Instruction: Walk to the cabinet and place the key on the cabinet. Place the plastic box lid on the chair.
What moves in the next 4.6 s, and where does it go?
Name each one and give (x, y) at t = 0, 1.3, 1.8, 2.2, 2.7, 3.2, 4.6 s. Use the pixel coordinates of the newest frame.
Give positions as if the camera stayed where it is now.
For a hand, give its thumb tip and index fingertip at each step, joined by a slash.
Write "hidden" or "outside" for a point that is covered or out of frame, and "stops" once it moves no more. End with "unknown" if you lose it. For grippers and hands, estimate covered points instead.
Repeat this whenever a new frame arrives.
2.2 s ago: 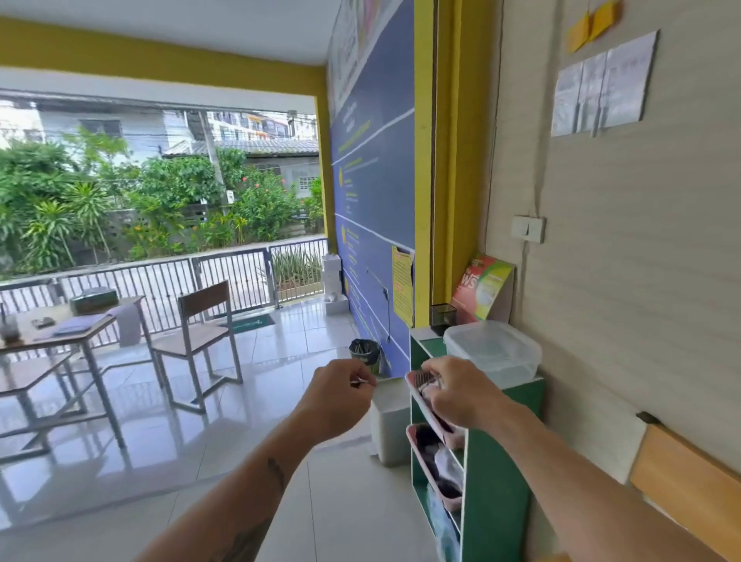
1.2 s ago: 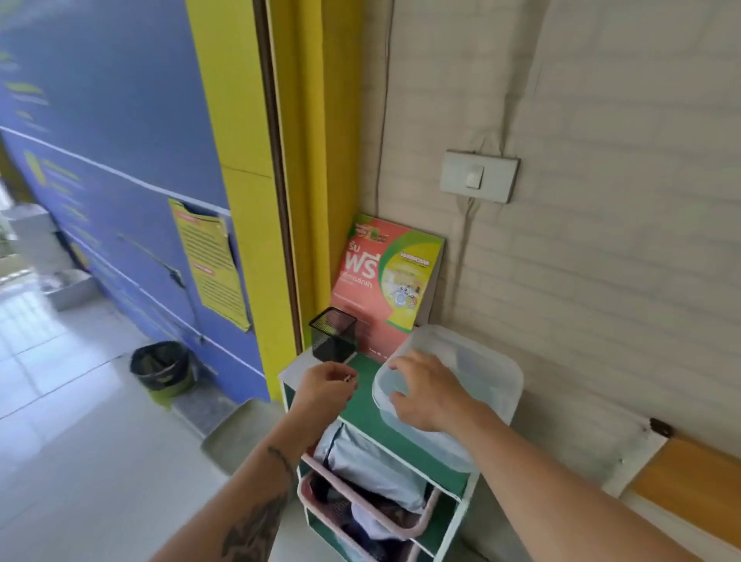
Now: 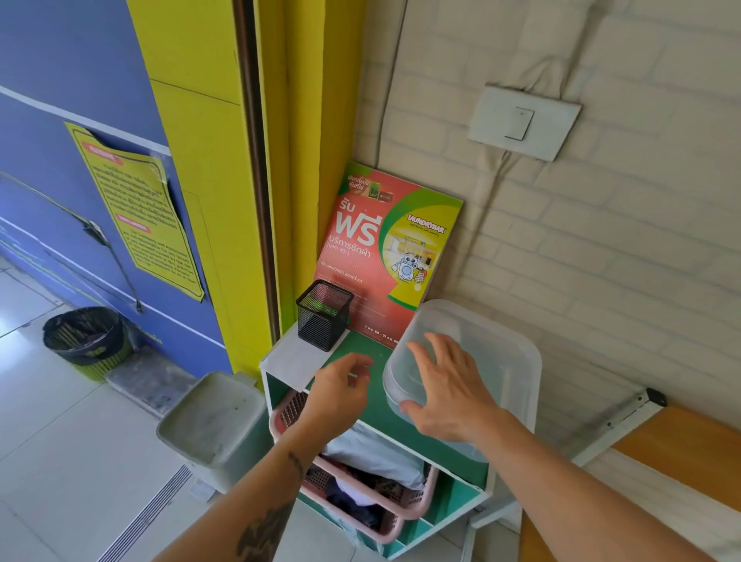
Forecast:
translucent plastic box lid: (469, 369) (468, 366) (467, 366) (471, 364) (469, 362) (467, 368) outside
left hand: (364, 376)/(375, 365) (384, 386)/(390, 369) (382, 389)/(386, 369) (390, 344)/(400, 339) (412, 338)/(420, 322) (429, 346)/(424, 320) outside
right hand: (401, 400)/(413, 342) (405, 384)/(417, 332) (412, 389)/(421, 373) (417, 387)/(425, 367) (466, 373)/(477, 344) (508, 382)/(532, 364) outside

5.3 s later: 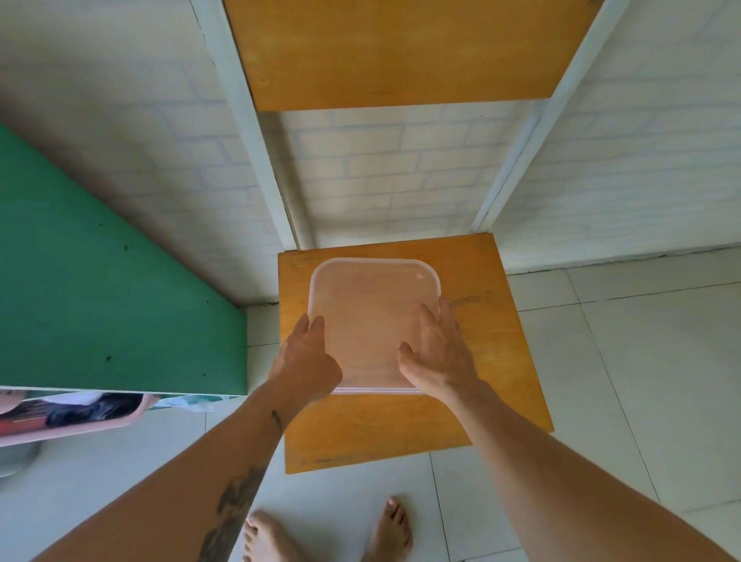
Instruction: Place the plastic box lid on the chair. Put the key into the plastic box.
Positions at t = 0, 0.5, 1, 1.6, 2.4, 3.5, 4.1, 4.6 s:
translucent plastic box lid: (374, 324) (358, 322) stops
left hand: (324, 355)/(322, 312) (277, 329)/(301, 292) unknown
right hand: (398, 343)/(416, 310) (396, 310)/(406, 263) unknown

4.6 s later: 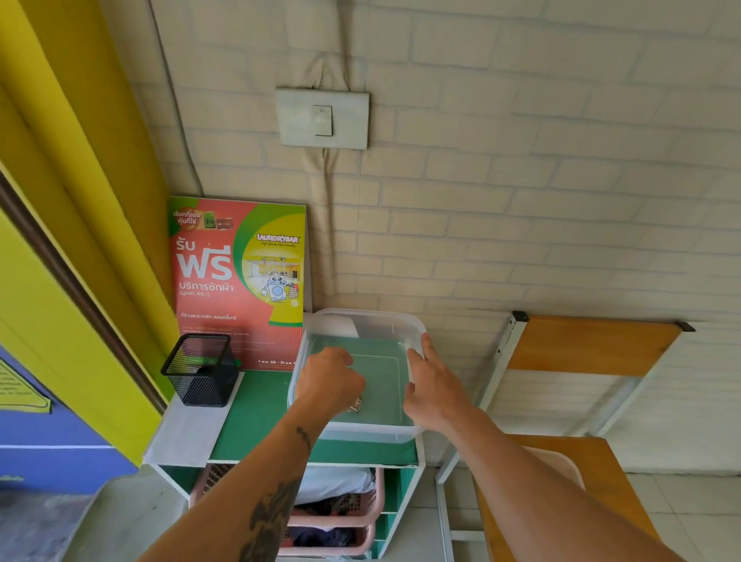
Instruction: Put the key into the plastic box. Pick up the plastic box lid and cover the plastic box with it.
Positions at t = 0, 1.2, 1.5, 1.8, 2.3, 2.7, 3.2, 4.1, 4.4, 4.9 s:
translucent plastic box lid: (549, 475) (549, 475) (549, 475) (549, 475) (549, 498) (559, 506) (597, 427) (387, 358) (365, 364) (368, 364)
left hand: (344, 376)/(353, 358) (512, 401)/(532, 399) (554, 451)/(563, 445) (546, 480)/(533, 458) (529, 499)/(512, 473) (530, 498)/(518, 471) (546, 396)/(537, 368) (327, 357)/(320, 326) (315, 374)/(307, 339) (349, 344)/(338, 308)
right hand: (410, 389)/(405, 355) (575, 432)/(577, 402) (631, 486)/(618, 457) (612, 512)/(599, 490) (584, 519)/(586, 506) (593, 520)/(595, 504) (651, 451)/(663, 429) (437, 354)/(449, 337) (410, 368)/(419, 351) (390, 352)/(407, 316)

